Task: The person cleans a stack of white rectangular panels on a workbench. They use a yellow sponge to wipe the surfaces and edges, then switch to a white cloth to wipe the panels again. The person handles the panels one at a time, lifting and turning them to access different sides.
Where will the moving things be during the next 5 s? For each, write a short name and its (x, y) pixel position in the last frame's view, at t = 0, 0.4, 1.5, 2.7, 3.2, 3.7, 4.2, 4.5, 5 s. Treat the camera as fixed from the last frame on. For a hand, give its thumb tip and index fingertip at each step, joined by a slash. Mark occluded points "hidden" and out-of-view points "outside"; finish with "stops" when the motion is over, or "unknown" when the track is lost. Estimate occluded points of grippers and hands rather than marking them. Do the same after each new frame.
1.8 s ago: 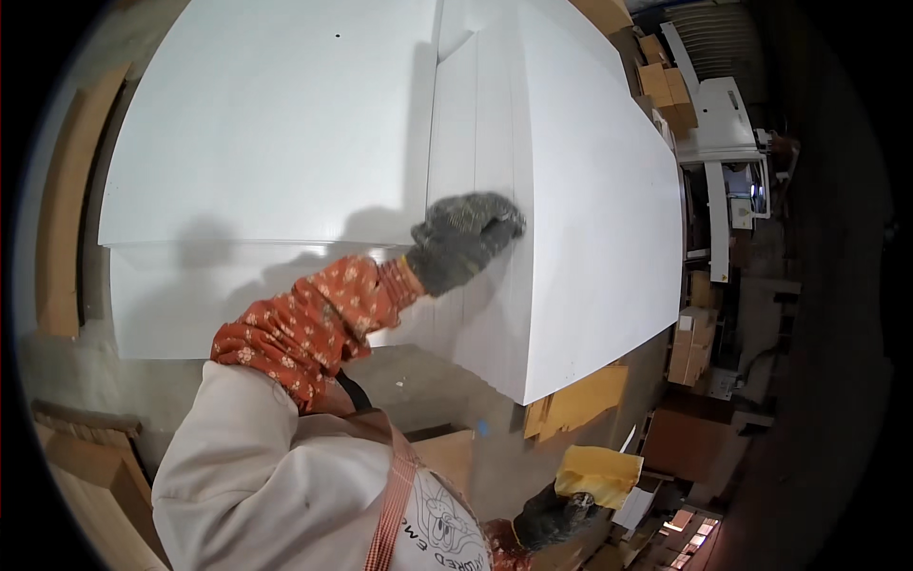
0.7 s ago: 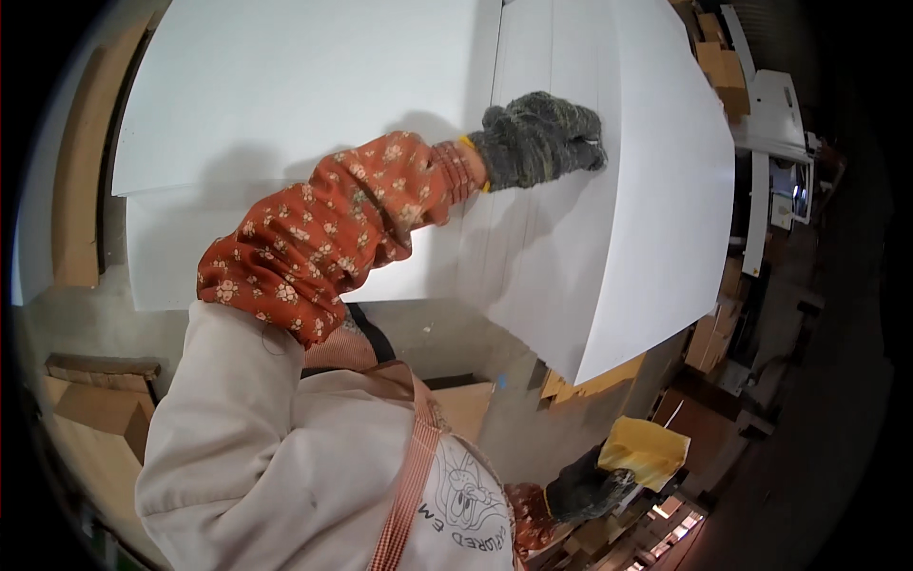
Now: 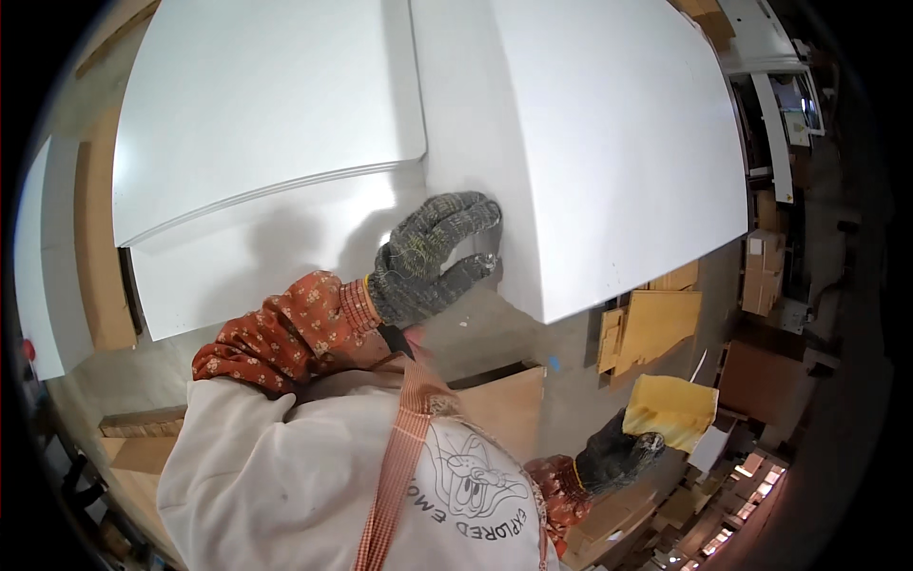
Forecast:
yellow scraper card with white putty: (671, 411) (666, 415) (701, 380) (704, 249) (675, 282) (635, 283) (571, 309) (495, 364) (423, 393)
narrow metal putty blade: (699, 367) (700, 386) (723, 364) (699, 216) (675, 235) (685, 201) (739, 197) (757, 177) (742, 84)
left hand: (484, 258)/(490, 221) (463, 338)/(474, 318) (628, 253)/(622, 245) (681, 278)/(668, 221) (678, 286)/(659, 263) (650, 296)/(628, 259) (601, 321)/(559, 290) (529, 363)/(485, 349) (460, 383)/(413, 385)
right hand: (639, 425)/(659, 426) (659, 438)/(673, 421) (691, 392)/(706, 391) (702, 264)/(708, 234) (682, 288)/(684, 253) (691, 247)/(688, 227) (743, 229)/(746, 204) (758, 216)/(765, 185) (749, 117)/(741, 95)

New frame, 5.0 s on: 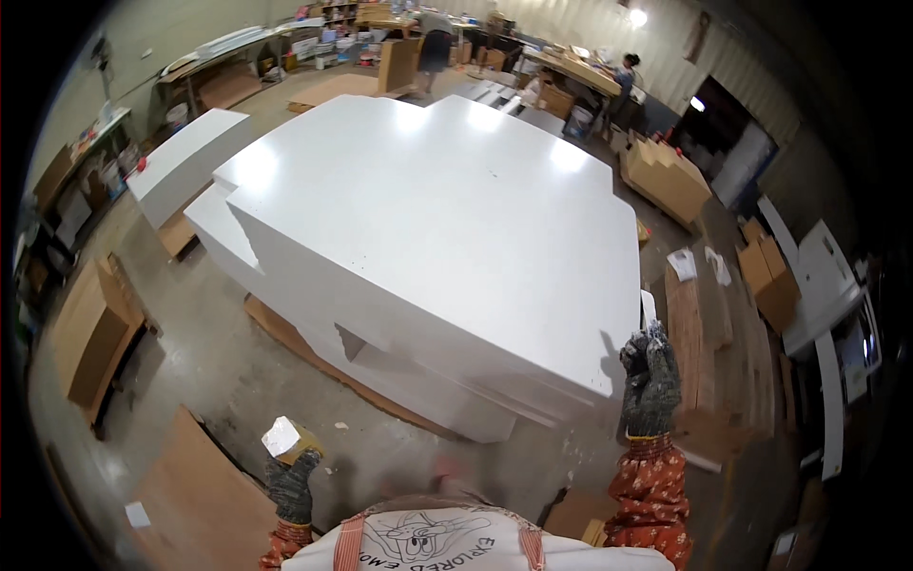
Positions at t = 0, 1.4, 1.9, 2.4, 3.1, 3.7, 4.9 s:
yellow scraper card with white putty: (290, 441) (201, 408) (207, 337) (264, 166) (190, 244) (160, 323) (166, 174)
narrow metal putty blade: (648, 310) (301, 268) (282, 297) (289, 307) (272, 292) (197, 244) (175, 162)
left hand: (312, 457)/(290, 435) (215, 410)/(195, 405) (223, 337)/(210, 331) (275, 170)/(256, 168) (205, 244)/(200, 243) (168, 325)/(156, 319) (164, 176)/(168, 170)
right hand: (653, 342)/(651, 322) (321, 271)/(316, 269) (300, 287)/(297, 283) (308, 297)/(300, 293) (288, 285)/(286, 284) (206, 248)/(203, 244) (176, 162)/(179, 161)

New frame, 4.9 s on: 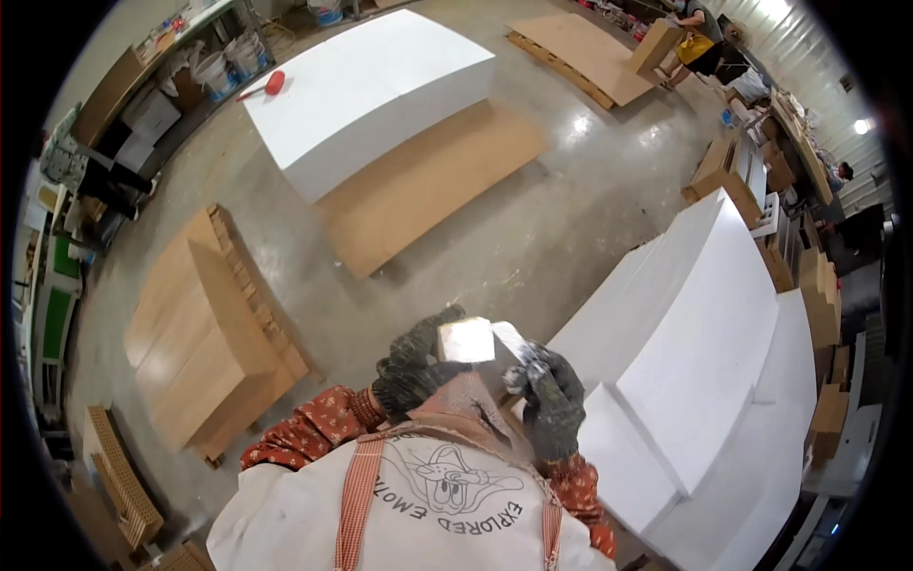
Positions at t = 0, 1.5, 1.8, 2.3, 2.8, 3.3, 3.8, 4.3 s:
yellow scraper card with white putty: (465, 341) (634, 67) (610, 44) (589, 1) outside outside outside outside
narrow metal putty blade: (511, 341) (666, 69) (625, 43) outside outside outside outside outside
left hand: (469, 363)/(457, 312) (642, 74)/(631, 66) (620, 49)/(605, 43) (592, 3)/outside outside outside outside outside
right hand: (533, 372)/(531, 353) (677, 75)/(671, 74) (638, 51)/(632, 44) (605, 0)/(603, 0) outside outside outside outside

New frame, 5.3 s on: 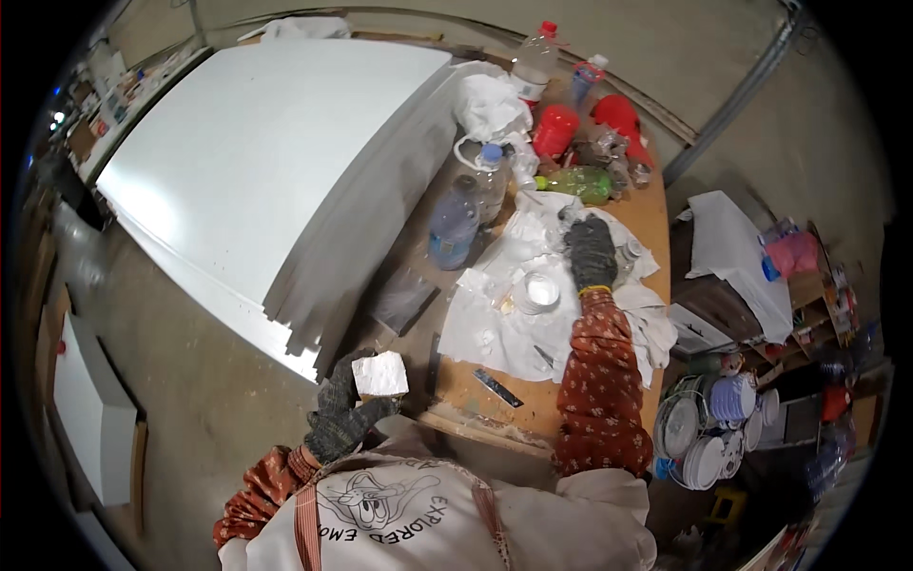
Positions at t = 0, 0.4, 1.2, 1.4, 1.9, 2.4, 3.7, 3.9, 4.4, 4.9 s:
yellow scraper card with white putty: (379, 375) (438, 343) (499, 329) (517, 342) (537, 365) (528, 363) (501, 252) stops
folded gray sandpaper: (402, 301) (402, 301) (402, 301) (402, 301) (402, 301) hidden (397, 297) (394, 298) (332, 143) (327, 148)
left hand: (393, 406)/(374, 356) (447, 376)/(432, 331) (492, 357)/(480, 321) (483, 349)/(495, 321) (481, 297)/(481, 278) (541, 236)/(540, 188) (119, 260)/(110, 237) (135, 219)/(128, 193) (235, 192)/(244, 164) (234, 199)/(243, 168)
right hand: (572, 229)/(579, 224) (587, 262)/(587, 243) (489, 360)/(500, 332) (515, 361)/(531, 333) (535, 391)/(557, 367) (519, 383)/(540, 360) (402, 304)/(431, 296) (401, 313)/(437, 301) (336, 175)/(341, 145) (339, 174)/(348, 145)

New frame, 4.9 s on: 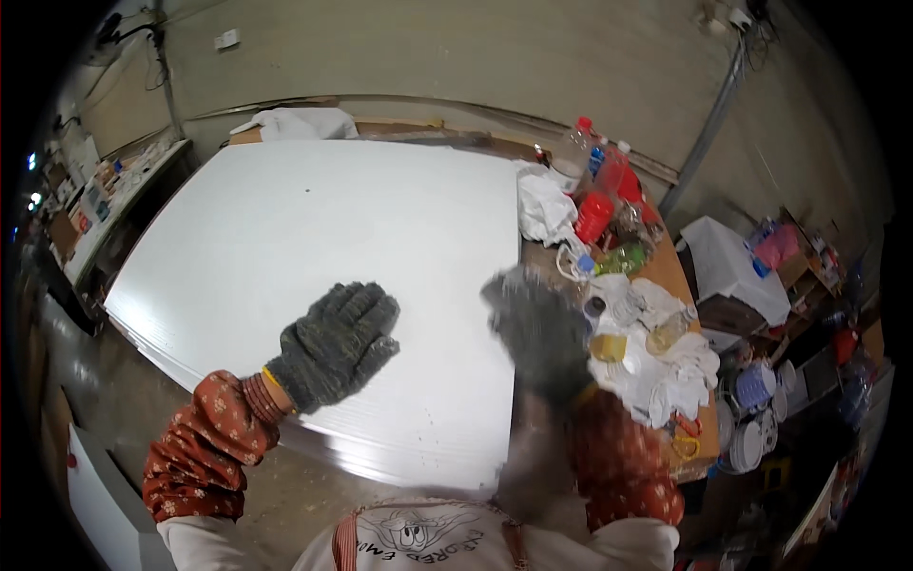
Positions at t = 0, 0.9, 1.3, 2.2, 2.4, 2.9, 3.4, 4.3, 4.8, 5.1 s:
folded gray sandpaper: (505, 290) (534, 157) (519, 242) (523, 335) (501, 417) (490, 392) (474, 454) (340, 406) (211, 363) (362, 432)
left hand: (387, 346)/(392, 310) (401, 344)/(397, 304) (400, 340)/(395, 301) (401, 339)/(398, 312) (401, 335)/(396, 312) (397, 325)/(394, 307) (398, 323)/(396, 307) (386, 319)/(387, 292) (206, 281)/(209, 259) (174, 295)/(185, 282)
right hand: (502, 310)/(504, 278) (521, 168)/(526, 161) (538, 258)/(539, 237) (553, 356)/(558, 325) (526, 426)/(537, 389) (512, 407)/(532, 369) (477, 455)/(486, 418) (385, 451)/(372, 420) (249, 406)/(248, 381) (391, 443)/(391, 421)

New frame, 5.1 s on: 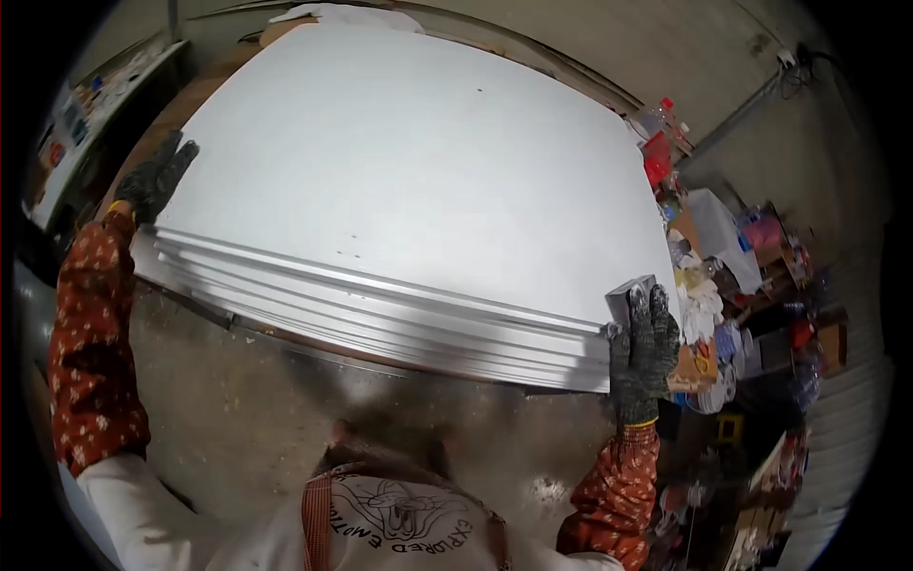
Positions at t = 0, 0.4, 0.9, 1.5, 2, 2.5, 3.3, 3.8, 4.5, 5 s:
folded gray sandpaper: (632, 300) (283, 226) (251, 223) (315, 253) (321, 322) (222, 273) (262, 302) (204, 267) (232, 230) (228, 261)
left hand: (178, 170)/(194, 154) (197, 167)/(193, 142) (202, 161)/(189, 139) (251, 188)/(270, 178) (289, 223)/(266, 250) (283, 229)/(279, 226) (275, 218)/(295, 210) (288, 218)/(309, 201) (219, 166)/(240, 144) (217, 307)/(254, 195)
right hand: (602, 324)/(610, 297) (305, 281)/(294, 245) (289, 274)/(278, 234) (328, 305)/(319, 270) (326, 380)/(307, 334) (250, 355)/(232, 309) (277, 366)/(250, 314) (225, 341)/(207, 297) (234, 285)/(220, 241) (237, 281)/(273, 204)

